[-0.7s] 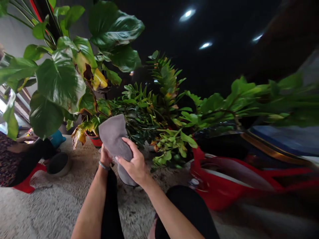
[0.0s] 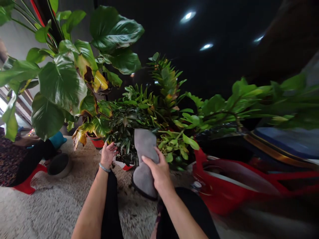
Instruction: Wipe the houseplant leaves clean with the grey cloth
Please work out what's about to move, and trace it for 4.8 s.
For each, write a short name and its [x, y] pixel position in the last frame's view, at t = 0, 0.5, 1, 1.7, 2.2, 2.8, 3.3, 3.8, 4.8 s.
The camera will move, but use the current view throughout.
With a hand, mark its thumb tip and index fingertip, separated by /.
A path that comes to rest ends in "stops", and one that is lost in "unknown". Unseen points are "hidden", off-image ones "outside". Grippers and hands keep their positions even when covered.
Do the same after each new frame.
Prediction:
grey cloth: [145, 161] [133, 155] [119, 149] [127, 174] [127, 163] [142, 171] [123, 158] [117, 152] [145, 145]
left hand: [106, 142]/[113, 144] [106, 144]/[106, 146] [108, 142]/[113, 141] stops
right hand: [143, 155]/[152, 147] [132, 156]/[137, 144] [118, 155]/[122, 140] [125, 172]/[126, 158] [126, 163]/[128, 149] [141, 161]/[148, 153] [120, 160]/[125, 147] [118, 159]/[120, 144] [142, 147]/[153, 138]

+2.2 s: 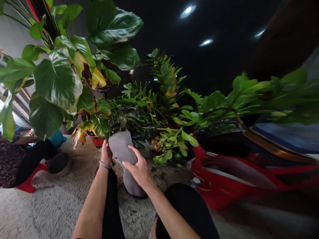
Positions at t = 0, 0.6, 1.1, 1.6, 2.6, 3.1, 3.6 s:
grey cloth: [127, 161] [141, 169] [122, 156] [117, 151] [144, 143] [115, 148] [117, 146]
right hand: [125, 161]/[127, 147] [140, 159]/[148, 151] [120, 159]/[125, 145] [117, 157]/[120, 142] [141, 145]/[152, 136] [114, 156]/[118, 139] [117, 157]/[119, 140]

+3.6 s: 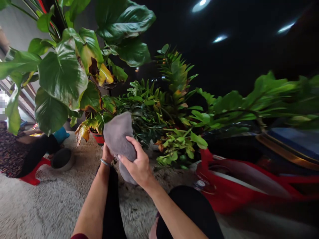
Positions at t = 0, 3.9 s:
grey cloth: [122, 145] [118, 135]
right hand: [122, 155]/[125, 138] [116, 145]/[120, 129]

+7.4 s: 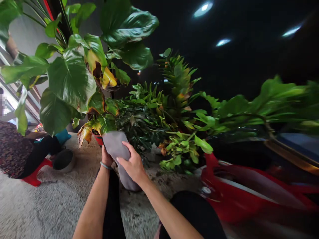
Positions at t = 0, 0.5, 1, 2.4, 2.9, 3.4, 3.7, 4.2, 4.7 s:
grey cloth: [121, 158] [118, 145] [116, 139] [131, 181] [127, 177] [124, 164] [128, 152] [134, 187] [117, 155]
right hand: [119, 158]/[121, 143] [118, 151]/[119, 137] [118, 149]/[118, 135] [129, 172]/[135, 159] [123, 172]/[125, 156] [121, 162]/[123, 148] [125, 154]/[129, 138] [131, 183]/[130, 166] [127, 185]/[117, 161]

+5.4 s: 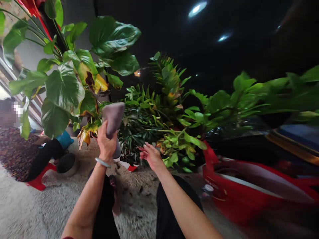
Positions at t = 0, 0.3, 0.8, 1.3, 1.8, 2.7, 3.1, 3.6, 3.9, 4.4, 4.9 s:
grey cloth: [113, 126] [136, 158] [139, 150] [134, 147] [135, 145] [125, 118] [123, 154] [110, 161] [102, 127] [97, 129] [105, 144]
left hand: [116, 133]/[109, 122] [132, 161]/[137, 148] [135, 154]/[145, 145] [128, 150]/[136, 139] [131, 148]/[137, 137] [121, 129]/[120, 116] [117, 154]/[120, 143] [108, 161]/[110, 150] [101, 134]/[98, 124] [97, 133]/[91, 124] [102, 146]/[99, 137]
right hand: [142, 145]/[144, 144] [146, 147]/[146, 150] [151, 146]/[148, 146] [139, 148]/[141, 153] [143, 146]/[143, 146] [143, 153]/[142, 149] stops

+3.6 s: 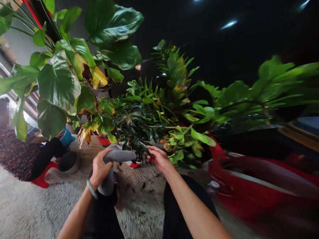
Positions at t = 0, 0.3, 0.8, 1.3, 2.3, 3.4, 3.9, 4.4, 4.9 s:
grey cloth: [112, 161] [102, 126] [97, 128] [106, 144] [119, 172] [136, 115] [145, 127] [137, 150] [133, 162]
left hand: [110, 161]/[111, 149] [102, 133]/[98, 122] [97, 132]/[91, 123] [103, 146]/[99, 136] [119, 167]/[117, 156] [131, 132]/[131, 120] [135, 137]/[140, 123] [129, 153]/[136, 141] [126, 163]/[133, 152]

